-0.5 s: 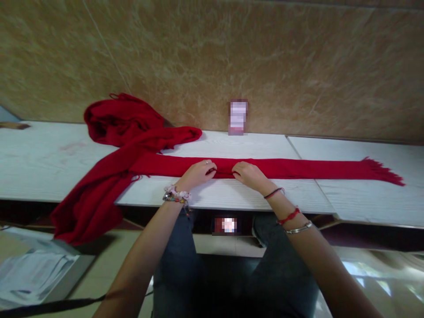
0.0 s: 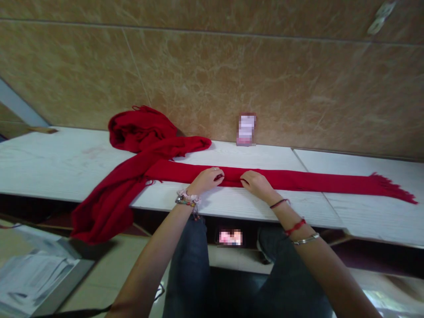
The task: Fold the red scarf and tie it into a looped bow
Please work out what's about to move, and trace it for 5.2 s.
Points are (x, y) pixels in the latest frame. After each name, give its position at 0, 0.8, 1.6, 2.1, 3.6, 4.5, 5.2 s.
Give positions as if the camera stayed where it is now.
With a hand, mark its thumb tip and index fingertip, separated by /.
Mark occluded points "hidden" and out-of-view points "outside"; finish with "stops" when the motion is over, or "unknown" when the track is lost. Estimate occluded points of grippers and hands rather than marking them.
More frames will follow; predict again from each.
left hand: (222, 178)/(223, 180) (218, 179)/(221, 179) (216, 181)/(220, 181) (198, 181)/(201, 180) (147, 176)/(151, 176) (175, 188)/(183, 180) (212, 178)/(217, 169)
right hand: (242, 180)/(240, 181) (242, 180)/(238, 181) (241, 181)/(236, 181) (237, 184)/(232, 184) (194, 179)/(194, 181) (192, 187)/(186, 181) (249, 181)/(248, 170)

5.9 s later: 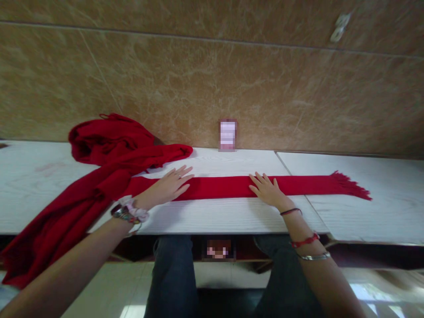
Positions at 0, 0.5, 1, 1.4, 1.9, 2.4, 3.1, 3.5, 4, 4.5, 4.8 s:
left hand: (188, 186)/(194, 179) (218, 201)/(223, 187) (209, 194)/(213, 193) (209, 195)/(211, 194) (211, 205)/(218, 192) (233, 195)/(239, 186) (248, 198)/(254, 189) (248, 203)/(256, 195) (248, 203)/(255, 195) (250, 201)/(255, 195) (270, 193)/(272, 185)
right hand: (251, 188)/(248, 176) (248, 186)/(242, 177) (231, 195)/(226, 192) (234, 192)/(227, 191) (232, 203)/(223, 194) (254, 197)/(247, 186) (262, 198)/(253, 189) (278, 200)/(269, 191) (283, 190)/(276, 180) (304, 181)/(297, 173) (288, 184)/(280, 176)

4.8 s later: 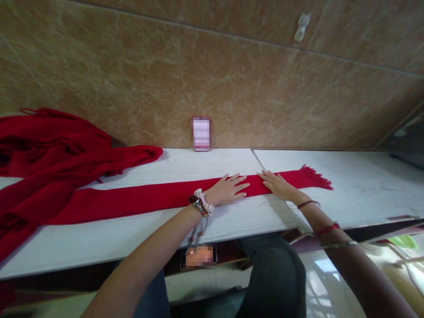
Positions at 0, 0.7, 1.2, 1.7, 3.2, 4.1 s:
left hand: (245, 194)/(248, 185) (229, 191)/(232, 181) (134, 203)/(146, 190) (67, 202)/(71, 188) (63, 196)/(65, 187) (63, 188)/(51, 187)
right hand: (263, 182)/(257, 175) (266, 172)/(261, 166) (191, 199)/(186, 188) (202, 196)/(196, 186) (189, 200)/(185, 188) (187, 203)/(183, 190)

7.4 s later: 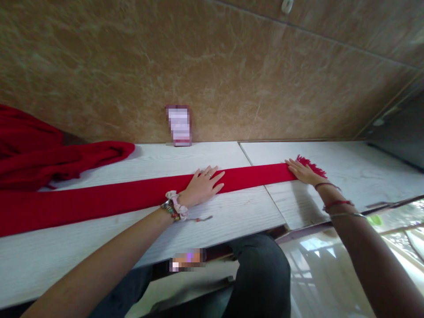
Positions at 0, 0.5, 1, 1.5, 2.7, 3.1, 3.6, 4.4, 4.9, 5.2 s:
left hand: (222, 185)/(224, 174) (195, 182)/(197, 171) (152, 199)/(154, 184) (158, 200)/(159, 183) (150, 198)/(152, 182) (128, 201)/(129, 186) outside outside (134, 197)/(140, 184) (159, 189)/(166, 178)
right hand: (289, 168)/(283, 162) (236, 171)/(231, 162) (187, 197)/(183, 183) (192, 192)/(188, 179) (188, 195)/(184, 182) (168, 202)/(166, 186) (170, 205)/(168, 189) (116, 223)/(112, 204) (214, 177)/(210, 172) (222, 176)/(218, 173)

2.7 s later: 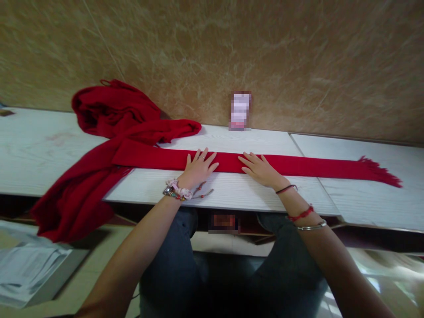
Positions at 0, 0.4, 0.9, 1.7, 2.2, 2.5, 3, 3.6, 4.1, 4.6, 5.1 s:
red fringed scarf: (230, 163) (230, 163) (230, 163) (230, 163) (230, 163) (230, 163) (230, 163) (234, 163) (235, 163) (238, 154) (231, 153)
left hand: (216, 164)/(215, 153) (201, 163)/(200, 153) (141, 157)/(136, 148) (115, 162)/(122, 154) (205, 160)/(207, 152) (220, 159)/(223, 152) (220, 159)/(227, 150) (275, 172)/(281, 162) unknown
right hand: (242, 168)/(238, 158) (228, 170)/(225, 158) (228, 173)/(225, 161) (195, 174)/(191, 162) (262, 159)/(258, 154) (270, 160)/(266, 157) (298, 162)/(294, 160) (318, 164)/(314, 162) (336, 161)/(332, 160) (306, 147)/(305, 150) (256, 164)/(252, 163)

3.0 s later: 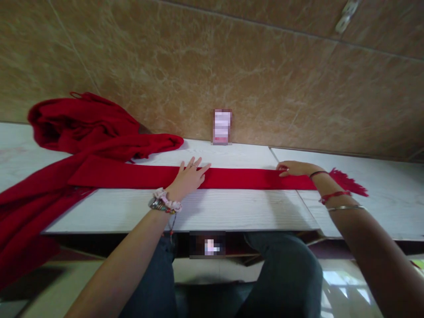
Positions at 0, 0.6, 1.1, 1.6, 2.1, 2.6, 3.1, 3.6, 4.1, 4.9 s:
red fringed scarf: (220, 178) (219, 178) (220, 178) (223, 168) (216, 167) (215, 163) (219, 161) (223, 162) (218, 165) (262, 156)
left hand: (202, 176)/(210, 166) (258, 187)/(263, 177) unknown
right hand: (280, 176)/(276, 174) (298, 177)/(294, 175) (313, 174)/(310, 173) (285, 162)/(285, 164) (239, 180)/(235, 179) (233, 181)/(227, 169) (281, 146)/(278, 150) (240, 155)/(234, 154) (233, 161)/(229, 159) (314, 118)/(310, 109)

